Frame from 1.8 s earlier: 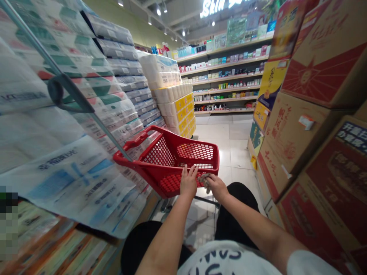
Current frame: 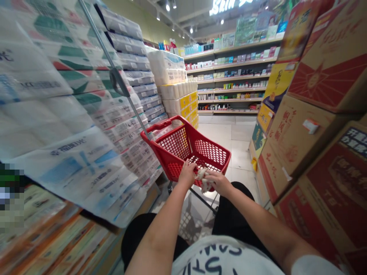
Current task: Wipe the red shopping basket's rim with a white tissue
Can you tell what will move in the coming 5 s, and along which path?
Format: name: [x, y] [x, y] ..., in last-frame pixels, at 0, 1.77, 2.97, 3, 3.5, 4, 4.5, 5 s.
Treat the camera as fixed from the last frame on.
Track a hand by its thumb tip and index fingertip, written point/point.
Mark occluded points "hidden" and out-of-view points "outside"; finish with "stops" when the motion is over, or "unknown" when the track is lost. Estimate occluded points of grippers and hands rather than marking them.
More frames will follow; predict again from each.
crumpled white tissue: [204, 179] hidden [197, 192] [196, 192] [191, 183] [190, 186] [194, 188] [193, 197]
left hand: [193, 173]/[198, 169] [200, 176]/[197, 175] [197, 174]/[196, 171] [197, 175]/[196, 170] [186, 173]/[182, 163] [182, 174]/[179, 163] [183, 175]/[186, 169] [184, 176]/[187, 170]

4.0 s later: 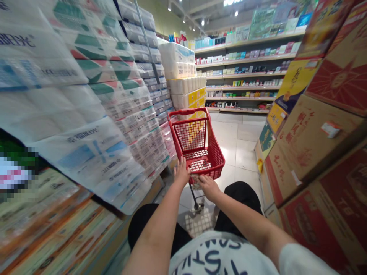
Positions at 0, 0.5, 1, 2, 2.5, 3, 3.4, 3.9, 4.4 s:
crumpled white tissue: [195, 181] [199, 184] [197, 193] [194, 186] [195, 188] [196, 188] [192, 187] [194, 187] [195, 184]
left hand: [188, 169]/[185, 158] [188, 170]/[191, 165] [189, 171]/[193, 166] [189, 173]/[192, 165] [188, 173]/[191, 166] [187, 172]/[191, 165] [187, 172]/[191, 165] [187, 171]/[189, 164] [186, 171]/[179, 161]
right hand: [199, 186]/[195, 181] [204, 185]/[201, 179] [198, 183]/[199, 181] [200, 185]/[196, 184] [200, 188]/[193, 186] [200, 188]/[196, 187] [196, 190]/[191, 188] [199, 189]/[196, 187] [202, 184]/[199, 182]

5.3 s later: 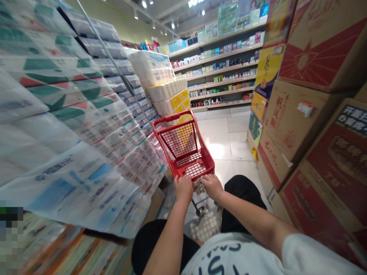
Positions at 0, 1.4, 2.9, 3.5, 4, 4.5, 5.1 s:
red shopping basket cart: [185, 149] [183, 151] [183, 154] [181, 156] [179, 157] stops
crumpled white tissue: [198, 185] [190, 185] [195, 178] [195, 178] [192, 179] [192, 181] [193, 184]
left hand: [190, 180]/[191, 180] [184, 185]/[185, 177] [194, 183]/[188, 175] [190, 182]/[185, 178] [189, 182]/[185, 179] [188, 183]/[185, 178] [188, 189]/[185, 181]
right hand: [202, 185]/[200, 184] [195, 186]/[191, 181] [200, 177]/[196, 174] [201, 178]/[198, 174] [197, 182]/[194, 178] [197, 184]/[192, 179] [199, 187]/[191, 181]

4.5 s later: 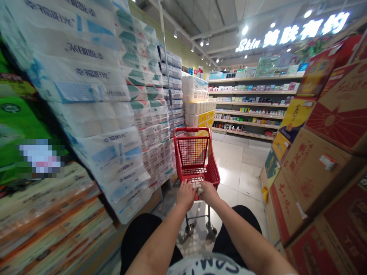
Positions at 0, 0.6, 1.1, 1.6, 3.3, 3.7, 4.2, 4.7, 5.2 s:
crumpled white tissue: [198, 189] [198, 192] [204, 200] [199, 189] hidden [202, 195] [200, 193] [201, 191] [196, 190]
left hand: [195, 189]/[193, 185] [193, 194]/[192, 187] [190, 201]/[191, 188] [187, 204]/[189, 190] [184, 201]/[187, 190] [180, 208]/[187, 195] [187, 199]/[191, 193] [187, 197]/[193, 194] [190, 197]/[195, 192]
right hand: [202, 194]/[199, 187] [204, 197]/[198, 188] [207, 200]/[200, 191] [207, 193]/[200, 179] unknown

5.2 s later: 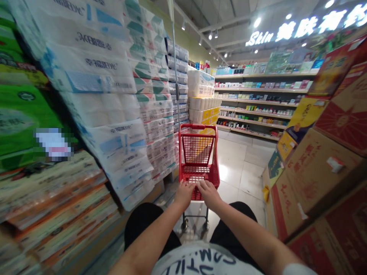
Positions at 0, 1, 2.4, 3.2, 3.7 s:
crumpled white tissue: [198, 184] [206, 185] stops

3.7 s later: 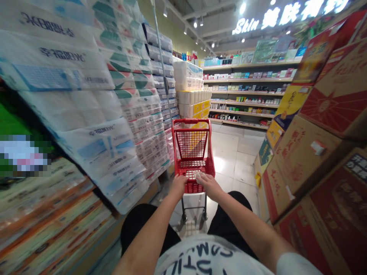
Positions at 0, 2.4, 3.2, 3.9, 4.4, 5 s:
crumpled white tissue: [198, 177] [195, 195] [196, 197] [191, 191] [198, 200] [195, 202]
right hand: [204, 184]/[196, 177] [198, 186]/[200, 187] [197, 187]/[200, 186] [191, 185]/[195, 184] [197, 187]/[200, 187] [194, 189]/[197, 189]

